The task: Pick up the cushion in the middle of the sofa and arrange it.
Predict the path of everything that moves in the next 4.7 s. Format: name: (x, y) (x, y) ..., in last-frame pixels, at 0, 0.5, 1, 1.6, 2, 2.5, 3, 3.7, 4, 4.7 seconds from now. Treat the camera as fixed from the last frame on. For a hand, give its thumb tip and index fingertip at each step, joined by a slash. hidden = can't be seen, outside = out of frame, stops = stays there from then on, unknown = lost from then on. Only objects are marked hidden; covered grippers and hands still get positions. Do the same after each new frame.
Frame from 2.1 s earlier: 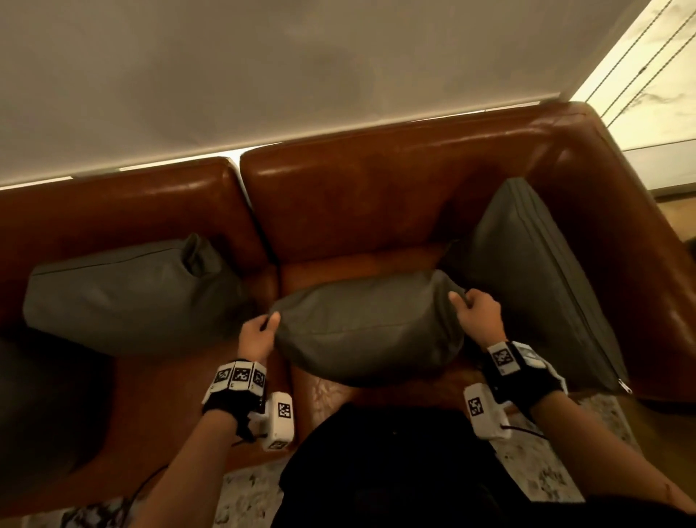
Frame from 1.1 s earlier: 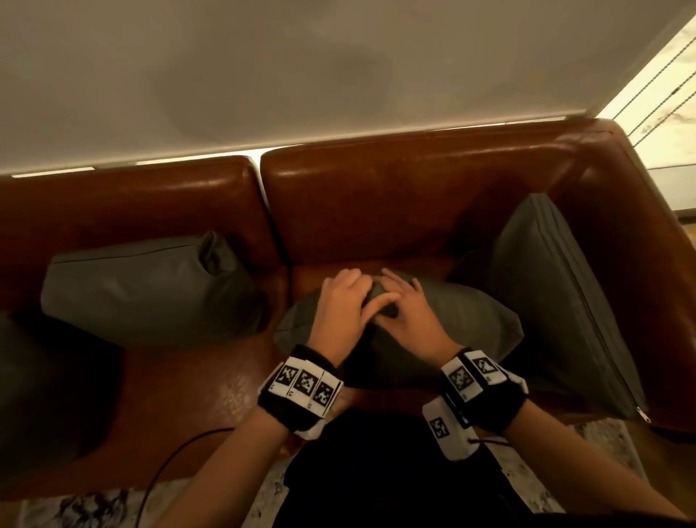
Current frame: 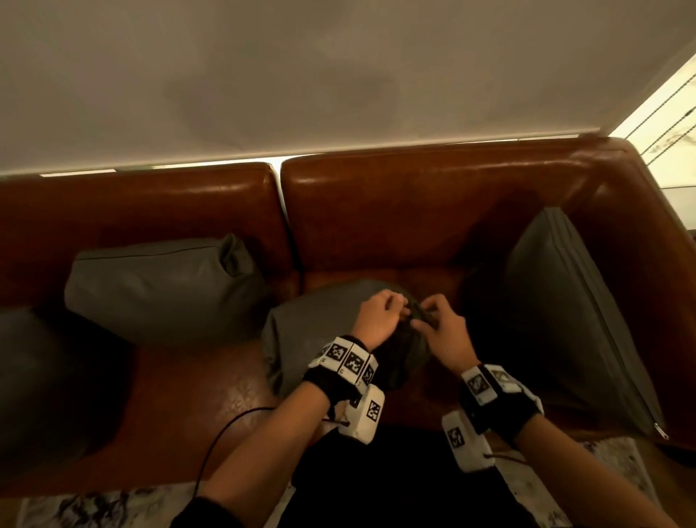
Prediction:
grey zippered cushion: (343, 335) (359, 335) (368, 323) (355, 322) (372, 322) (397, 322) (403, 314) (424, 282) (403, 266) (390, 253)
left hand: (402, 295)/(404, 303) (296, 351)/(282, 355) (250, 311)/(261, 314) (258, 317)/(258, 318) (283, 311)/(285, 312) (297, 305)/(292, 311) (297, 298)/(295, 301) (313, 294)/(299, 287) (359, 293)/(330, 277) (355, 256)/(331, 212)
right hand: (411, 323)/(422, 308) (426, 311)/(436, 311) (473, 296)/(465, 303) (451, 298)/(456, 298) (450, 304)/(457, 296) (470, 304)/(497, 299) (491, 295)/(501, 302) (405, 202)/(428, 215) (339, 268)/(341, 272) (434, 296)/(393, 283)

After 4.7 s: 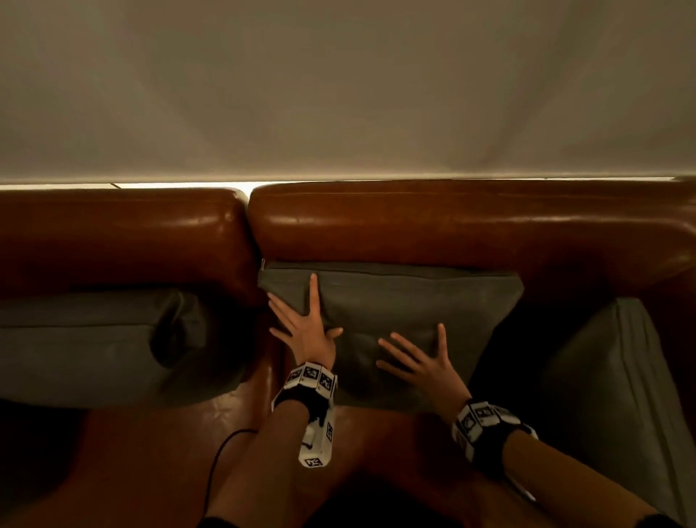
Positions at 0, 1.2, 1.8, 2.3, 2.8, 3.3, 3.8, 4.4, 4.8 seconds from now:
grey zippered cushion: (386, 330) (403, 361) (395, 355) (403, 354) (399, 353) (396, 347) (403, 351) (402, 352) (395, 347)
left hand: (340, 329)/(311, 274) (357, 362)/(369, 311) (280, 317)/(276, 325) (277, 305)/(277, 321) (287, 301)/(277, 313) (297, 300)/(291, 310) (264, 300)/(264, 314) (271, 303)/(270, 311) (443, 333)/(443, 303)
right hand: (438, 390)/(387, 364) (433, 360)/(412, 312) (507, 305)/(505, 319) (531, 305)/(524, 329) (406, 305)/(410, 282) (481, 321)/(488, 304) (549, 331)/(541, 351) (530, 317)/(527, 331) (533, 307)/(527, 320)

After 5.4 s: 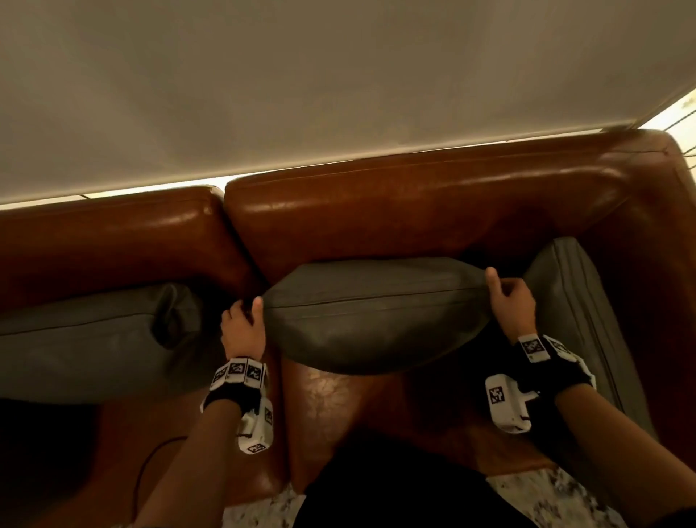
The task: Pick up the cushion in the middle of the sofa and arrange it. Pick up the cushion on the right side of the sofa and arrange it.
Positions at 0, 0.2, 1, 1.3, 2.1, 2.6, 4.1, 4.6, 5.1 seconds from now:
grey zippered cushion: (375, 312) (375, 312) (376, 309) (378, 312) (381, 310) (379, 313) (397, 316) (380, 327) (380, 327)
grey zippered cushion: (109, 343) (109, 343) (109, 343) (109, 343) (109, 343) (109, 343) (109, 343) (117, 361) (124, 406)
left hand: (257, 300)/(242, 302) (263, 305)/(251, 307) (266, 278)/(262, 285) (261, 298)/(262, 319) (258, 289)/(261, 303) (259, 292)/(260, 302) unknown
right hand: (490, 271)/(493, 283) (497, 284)/(498, 296) (480, 252)/(480, 262) (497, 279)/(497, 292) (506, 270)/(492, 289) (488, 267)/(492, 276) (402, 288)/(404, 270) (126, 338)/(146, 348) (149, 456)/(164, 420)

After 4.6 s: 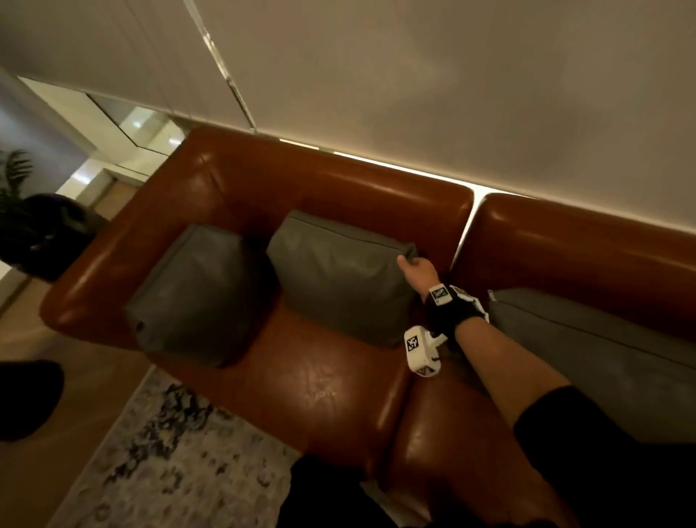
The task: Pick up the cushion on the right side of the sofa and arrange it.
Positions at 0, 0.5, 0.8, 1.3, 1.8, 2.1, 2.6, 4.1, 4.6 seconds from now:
grey zippered cushion: (343, 278) (321, 314) (323, 328) (330, 322) (338, 304) (334, 312) (329, 316) (331, 304) (330, 308)
right hand: (397, 256)/(397, 273) (354, 352)/(369, 334) (370, 378)/(370, 360) (385, 345)/(389, 338) (427, 304)/(426, 321) (334, 264)/(332, 275) (310, 314)/(335, 301) (414, 307)/(412, 323) (417, 320)/(415, 334)

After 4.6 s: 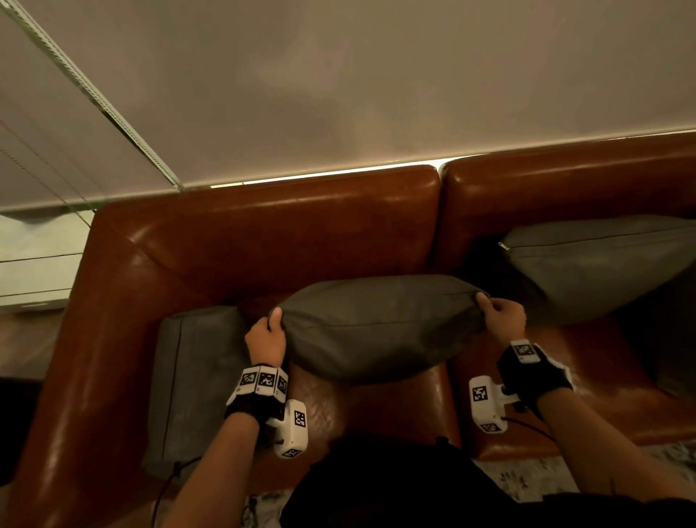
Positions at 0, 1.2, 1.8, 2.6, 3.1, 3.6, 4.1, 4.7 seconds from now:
grey zippered cushion: (378, 327) (421, 328) (383, 329) (403, 344) (383, 336) (382, 355) (378, 350) (376, 347)
left hand: (274, 308)/(280, 331) (269, 302)/(270, 305) (346, 267)/(341, 299) (346, 368)/(329, 362) (289, 333)/(278, 324) (301, 357)/(294, 348) (279, 337)/(279, 328) (284, 319)/(292, 334)
right hand: (481, 294)/(480, 308) (402, 291)/(402, 289) (459, 288)/(473, 286) (458, 314)/(478, 306) (458, 296)/(462, 302) (450, 328)/(457, 338) (453, 329)/(465, 326) (454, 327)/(471, 322)

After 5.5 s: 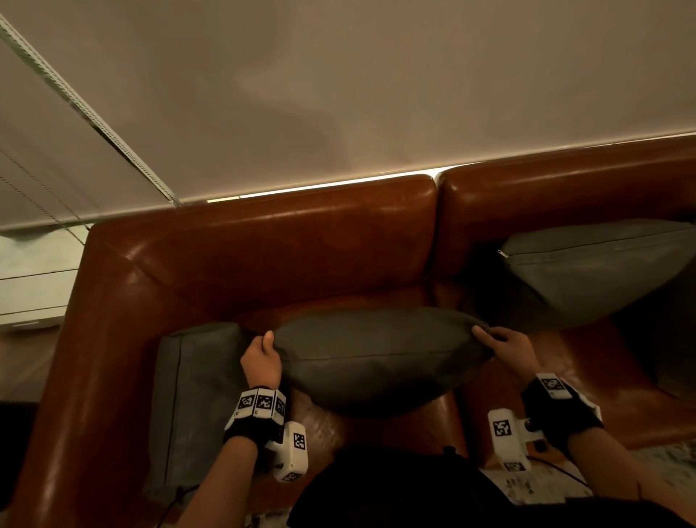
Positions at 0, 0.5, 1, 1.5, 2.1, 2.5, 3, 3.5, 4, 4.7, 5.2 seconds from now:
grey zippered cushion: (375, 359) (378, 352) (362, 336) (340, 289) (341, 281) (341, 280) (346, 283) (347, 277) (347, 279) (344, 278) (346, 287)
left hand: (268, 331)/(276, 351) (285, 331)/(288, 350) (248, 357)/(243, 367) (335, 349)/(314, 320) (344, 331)/(328, 271) (325, 290)/(315, 235) (333, 281)/(340, 257) (267, 266)/(254, 278) (257, 263)/(261, 278) (257, 259)/(258, 267) (259, 261)/(256, 271)
right hand: (472, 328)/(475, 339) (469, 321)/(472, 322) (403, 269)/(404, 269) (331, 329)/(324, 312) (396, 320)/(354, 290) (395, 337)/(356, 310) (369, 282)/(356, 247) (434, 240)/(449, 244) (435, 243)/(436, 258) (425, 224)/(435, 240) (350, 279)/(348, 269)

